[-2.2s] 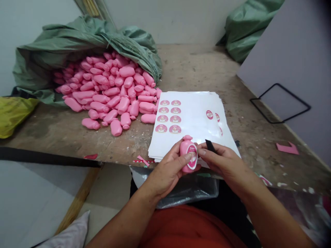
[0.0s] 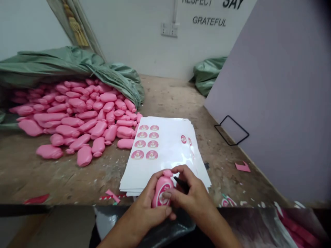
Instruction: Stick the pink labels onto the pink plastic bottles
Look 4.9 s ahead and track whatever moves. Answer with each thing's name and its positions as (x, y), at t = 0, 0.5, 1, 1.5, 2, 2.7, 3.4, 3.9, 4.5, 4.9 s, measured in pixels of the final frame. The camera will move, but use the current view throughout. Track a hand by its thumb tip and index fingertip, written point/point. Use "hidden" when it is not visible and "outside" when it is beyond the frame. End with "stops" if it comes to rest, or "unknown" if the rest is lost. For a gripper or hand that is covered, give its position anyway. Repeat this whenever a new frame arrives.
pink plastic bottle: (125, 144) (125, 144) (125, 144) (125, 144) (125, 144) (125, 144) (125, 144) (130, 144) (152, 186) (166, 190)
black tweezers: (182, 185) (200, 167) (191, 187) (197, 157) (195, 156) (210, 139) (204, 170) (204, 171) (181, 181) (185, 184)
white sheet with round pink labels: (163, 148) (163, 148) (164, 151) (167, 155) stops
oval pink label: (184, 139) (184, 139) (184, 139) (184, 139) (184, 139) (196, 134) (185, 179) (187, 182) (158, 201) (165, 200)
right hand: (168, 191)/(172, 175) (192, 166)/(190, 163) (185, 184)/(184, 184) (193, 155)/(191, 154) (192, 155)/(191, 155) (204, 141)/(200, 138) (191, 172)/(192, 173) (192, 176)/(192, 173) (168, 182)/(172, 190) (172, 185)/(174, 192)

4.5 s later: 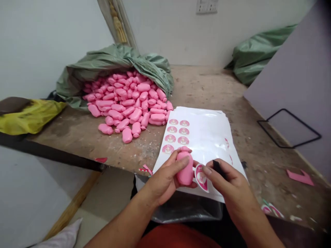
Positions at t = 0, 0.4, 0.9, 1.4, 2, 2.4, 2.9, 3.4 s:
pink plastic bottle: (185, 167) (199, 174) (200, 173) (199, 173) (198, 170) (201, 181) (189, 201) hidden
black tweezers: (218, 169) (222, 173) (220, 171) (219, 170) (216, 172) (224, 168) (241, 182) (234, 195)
oval pink label: (202, 178) (208, 179) (206, 176) (207, 177) (205, 174) (208, 182) (194, 205) hidden
left hand: (189, 159)/(191, 152) (189, 155)/(203, 156) (192, 156)/(203, 156) (199, 162)/(204, 155) (210, 181)/(204, 155) (215, 203)/(209, 164) (190, 187)/(202, 183) (190, 210)/(197, 208)
right hand: (204, 167)/(207, 175) (208, 170)/(208, 178) (206, 168)/(208, 177) (206, 168)/(207, 175) (204, 168)/(205, 172) (209, 163)/(215, 162) (227, 178)/(228, 179) (224, 192)/(219, 178)

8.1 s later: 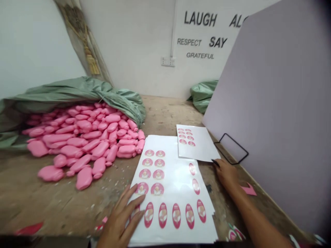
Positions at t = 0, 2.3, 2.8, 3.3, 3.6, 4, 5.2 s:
black tweezers: (216, 163) hidden (194, 216) (203, 161) (180, 125) (182, 127) (173, 142)
white sheet with round pink labels: (195, 142) (170, 171) (170, 172) (170, 156) (166, 138) (166, 138) (160, 141)
left hand: (138, 213)/(144, 197) (117, 198)/(138, 185) (163, 165)/(167, 161) unknown

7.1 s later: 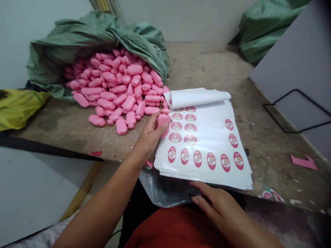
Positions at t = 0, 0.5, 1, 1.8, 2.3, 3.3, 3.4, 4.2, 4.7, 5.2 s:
pink plastic bottle: (164, 123) (158, 131) (162, 136) (178, 167) (184, 133) stops
black tweezers: (203, 196) (254, 178) (231, 177) (241, 165) (211, 147) stops
stack of label sheets: (202, 136) (200, 130) (201, 130) (198, 127) stops
left hand: (170, 124)/(168, 112) (163, 131)/(159, 121) (164, 133)/(161, 125) (182, 173)/(188, 156) (191, 130)/(189, 124) stops
right hand: (196, 195)/(187, 182) (234, 184)/(229, 166) (220, 175)/(221, 158) (230, 162)/(226, 153) (208, 147)/(204, 145) (206, 146)/(204, 145) (207, 147)/(204, 146) (206, 145)/(204, 144) stops

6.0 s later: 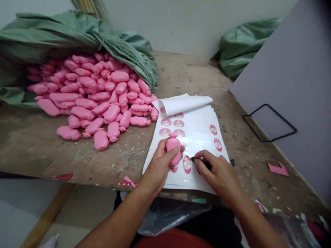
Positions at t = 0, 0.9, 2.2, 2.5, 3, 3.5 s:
pink plastic bottle: (173, 149) (175, 151) (185, 168) stops
black tweezers: (203, 163) (217, 162) (213, 165) (213, 165) (213, 165) (218, 164)
oval pink label: (187, 165) (193, 167) (188, 170) stops
left hand: (179, 146)/(177, 141) (180, 146)/(179, 140) (184, 153)/(192, 149) (181, 151)/(191, 147) (182, 151)/(192, 148) (198, 175)/(195, 153)

